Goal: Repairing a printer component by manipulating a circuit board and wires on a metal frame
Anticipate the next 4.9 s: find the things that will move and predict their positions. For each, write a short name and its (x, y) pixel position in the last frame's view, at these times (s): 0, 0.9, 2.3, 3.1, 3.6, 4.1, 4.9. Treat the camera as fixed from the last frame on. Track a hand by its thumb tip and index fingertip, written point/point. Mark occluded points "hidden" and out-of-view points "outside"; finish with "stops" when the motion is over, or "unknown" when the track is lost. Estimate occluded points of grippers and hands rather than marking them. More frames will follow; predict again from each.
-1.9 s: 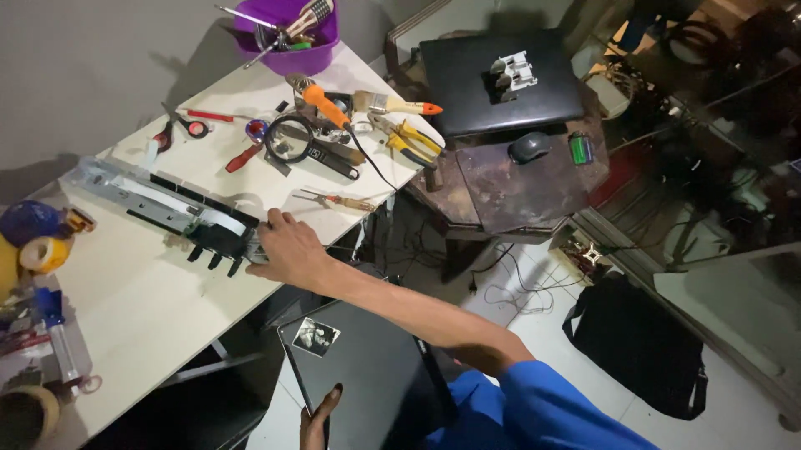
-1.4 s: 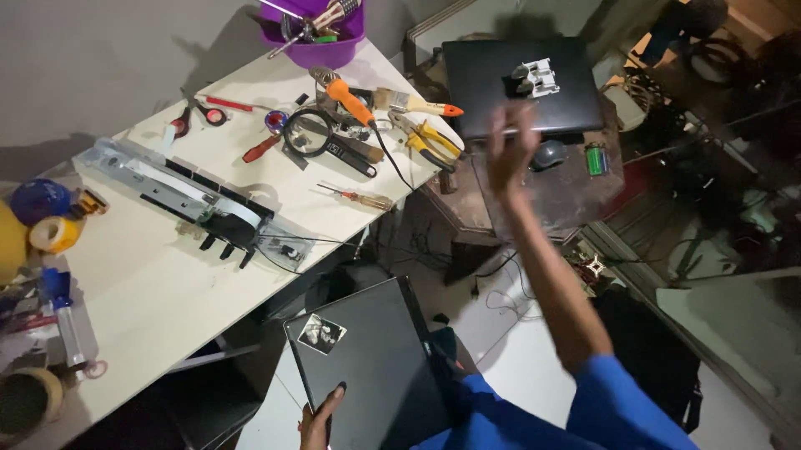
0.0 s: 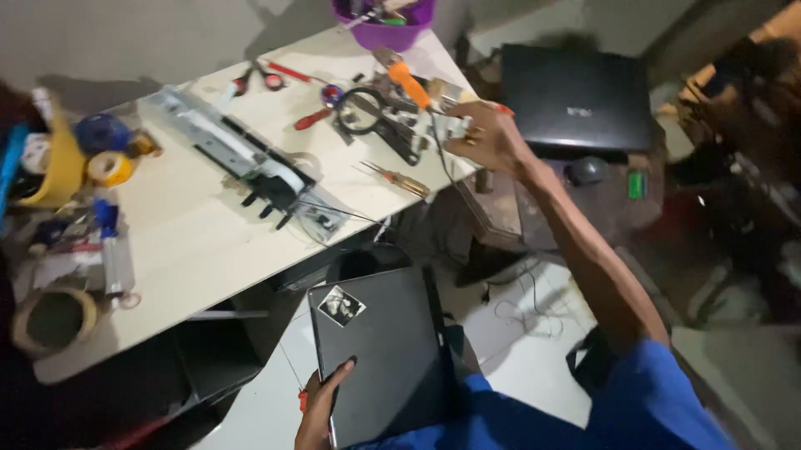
black computer mouse: (586, 170) (586, 170) (586, 170) (616, 171) (618, 168) (621, 154) (566, 127)
left hand: (351, 357)/(347, 358) (345, 352)/(341, 363) (355, 357)/(342, 365) (340, 358)/(340, 364) (329, 352)/(325, 358) (308, 384)/(336, 369) (344, 370)/(351, 362)
right hand: (455, 136)/(451, 116) (600, 153)/(604, 158) (562, 181)/(572, 194) (584, 167)/(636, 163) (595, 173)/(635, 165) (604, 156)/(634, 140) (545, 152)/(580, 123)

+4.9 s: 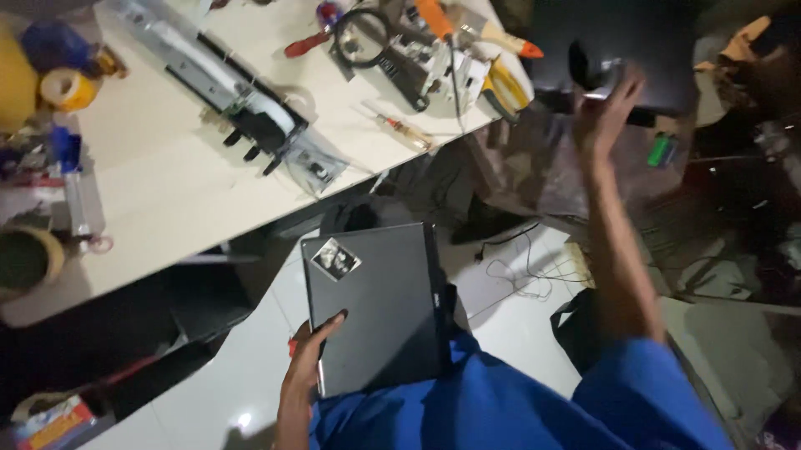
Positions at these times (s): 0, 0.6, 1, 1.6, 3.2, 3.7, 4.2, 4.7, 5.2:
dark laptop with sticker: (376, 309) (430, 297) (539, 239) (589, 175) (590, 172) (583, 167) stops
black computer mouse: (598, 72) (587, 60) stops
left hand: (334, 322)/(341, 314) (402, 287)/(361, 268) (382, 275)/(421, 267) (360, 275)/(393, 261) outside unknown
right hand: (570, 101)/(617, 67) (471, 295)/(466, 284) (583, 258)/(571, 254) (617, 195)/(611, 190) (576, 233)/(599, 201) (604, 224)/(589, 228) (466, 271)/(451, 259) (321, 176)/(326, 149) (309, 134)/(312, 113)

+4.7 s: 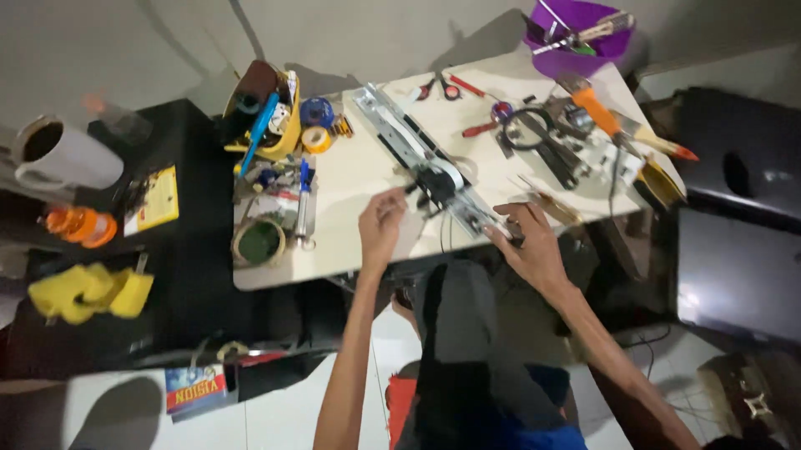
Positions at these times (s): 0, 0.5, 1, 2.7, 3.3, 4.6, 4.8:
left hand: (399, 204)/(398, 191) (412, 206)/(414, 193) (405, 209)/(410, 204) (408, 229)/(416, 209) (393, 175)/(389, 165) (426, 189)/(413, 171) (413, 184)/(397, 170)
right hand: (487, 233)/(496, 212) (484, 199)/(487, 184) (569, 263)/(547, 261) (483, 230)/(485, 233) (520, 318)/(526, 323) (441, 173)/(452, 154) (432, 166)/(442, 152)

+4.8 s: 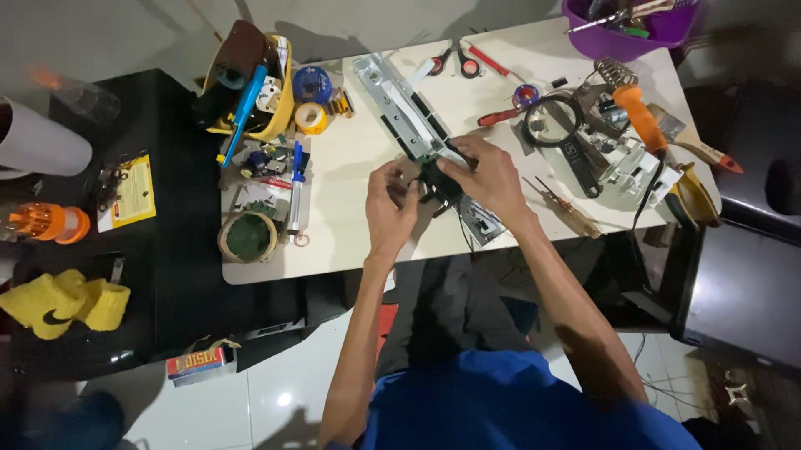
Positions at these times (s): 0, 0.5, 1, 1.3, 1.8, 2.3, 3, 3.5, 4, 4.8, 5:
black printer carriage: (439, 180) (441, 177) (437, 178) (445, 179) (459, 192) (463, 203) stops
small green circuit board: (429, 159) (457, 137) (482, 171) (528, 210) (520, 197) (508, 178) (514, 176) (494, 182) (495, 176) (486, 184) (486, 179)
left hand: (416, 183)/(400, 165) (452, 210)/(411, 154) (454, 205)/(421, 155) (458, 205)/(428, 153) (471, 215)/(440, 165) (480, 226)/(452, 175) (488, 222)/(450, 165) (475, 226)/(445, 169) stops
right hand: (439, 164)/(451, 146) (466, 154)/(478, 119) (488, 185)/(489, 171) (509, 208)/(514, 198) (498, 197)/(506, 179) (488, 192)/(493, 172) (502, 185)/(510, 159) (487, 189)/(490, 159) (484, 185)/(483, 155) (473, 189)/(466, 175) (469, 184)/(467, 156)

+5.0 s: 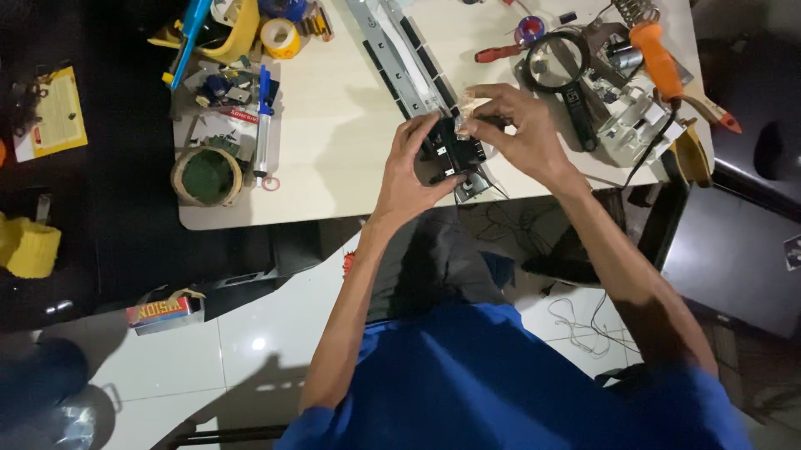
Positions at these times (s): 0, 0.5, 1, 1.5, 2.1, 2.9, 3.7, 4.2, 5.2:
small green circuit board: (482, 122) (479, 127) (487, 126) (488, 132) (498, 125) (493, 126) (498, 147) stops
right hand: (465, 126)/(465, 93) (466, 129)/(461, 112) (472, 124)/(470, 104) (475, 132)/(466, 119) (498, 105)/(482, 97) (483, 121)/(484, 102) (497, 134)/(496, 125) (499, 132)/(498, 139) (502, 131)/(493, 133)

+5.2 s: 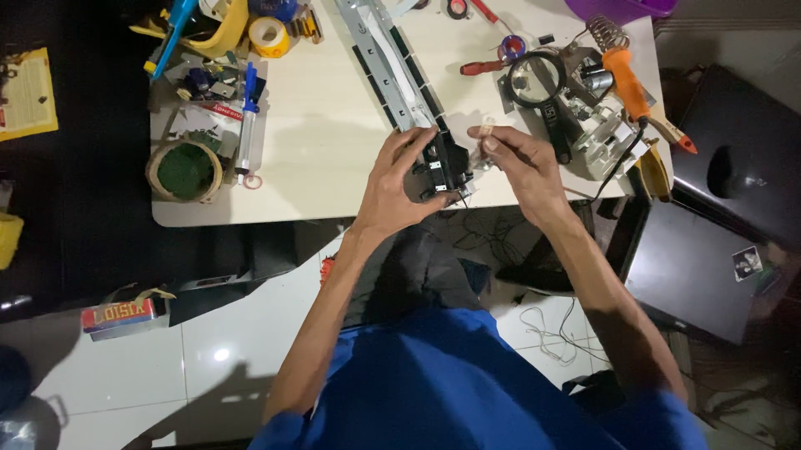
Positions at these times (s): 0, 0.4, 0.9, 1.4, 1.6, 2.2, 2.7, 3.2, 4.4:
small green circuit board: (484, 156) (477, 170) (483, 167) (477, 165) stops
left hand: (450, 191)/(436, 127) (458, 194)/(448, 129) (459, 193)/(464, 127) (457, 191)/(453, 125) (457, 189)/(452, 125) (455, 190)/(448, 124) stops
right hand: (487, 139)/(478, 141) (478, 161)/(460, 139) (488, 159)/(474, 143) (475, 160)/(474, 142) (472, 153)/(466, 146) (475, 164)/(471, 148) (464, 172)/(467, 156) (466, 173)/(467, 153) (471, 176)/(484, 150)

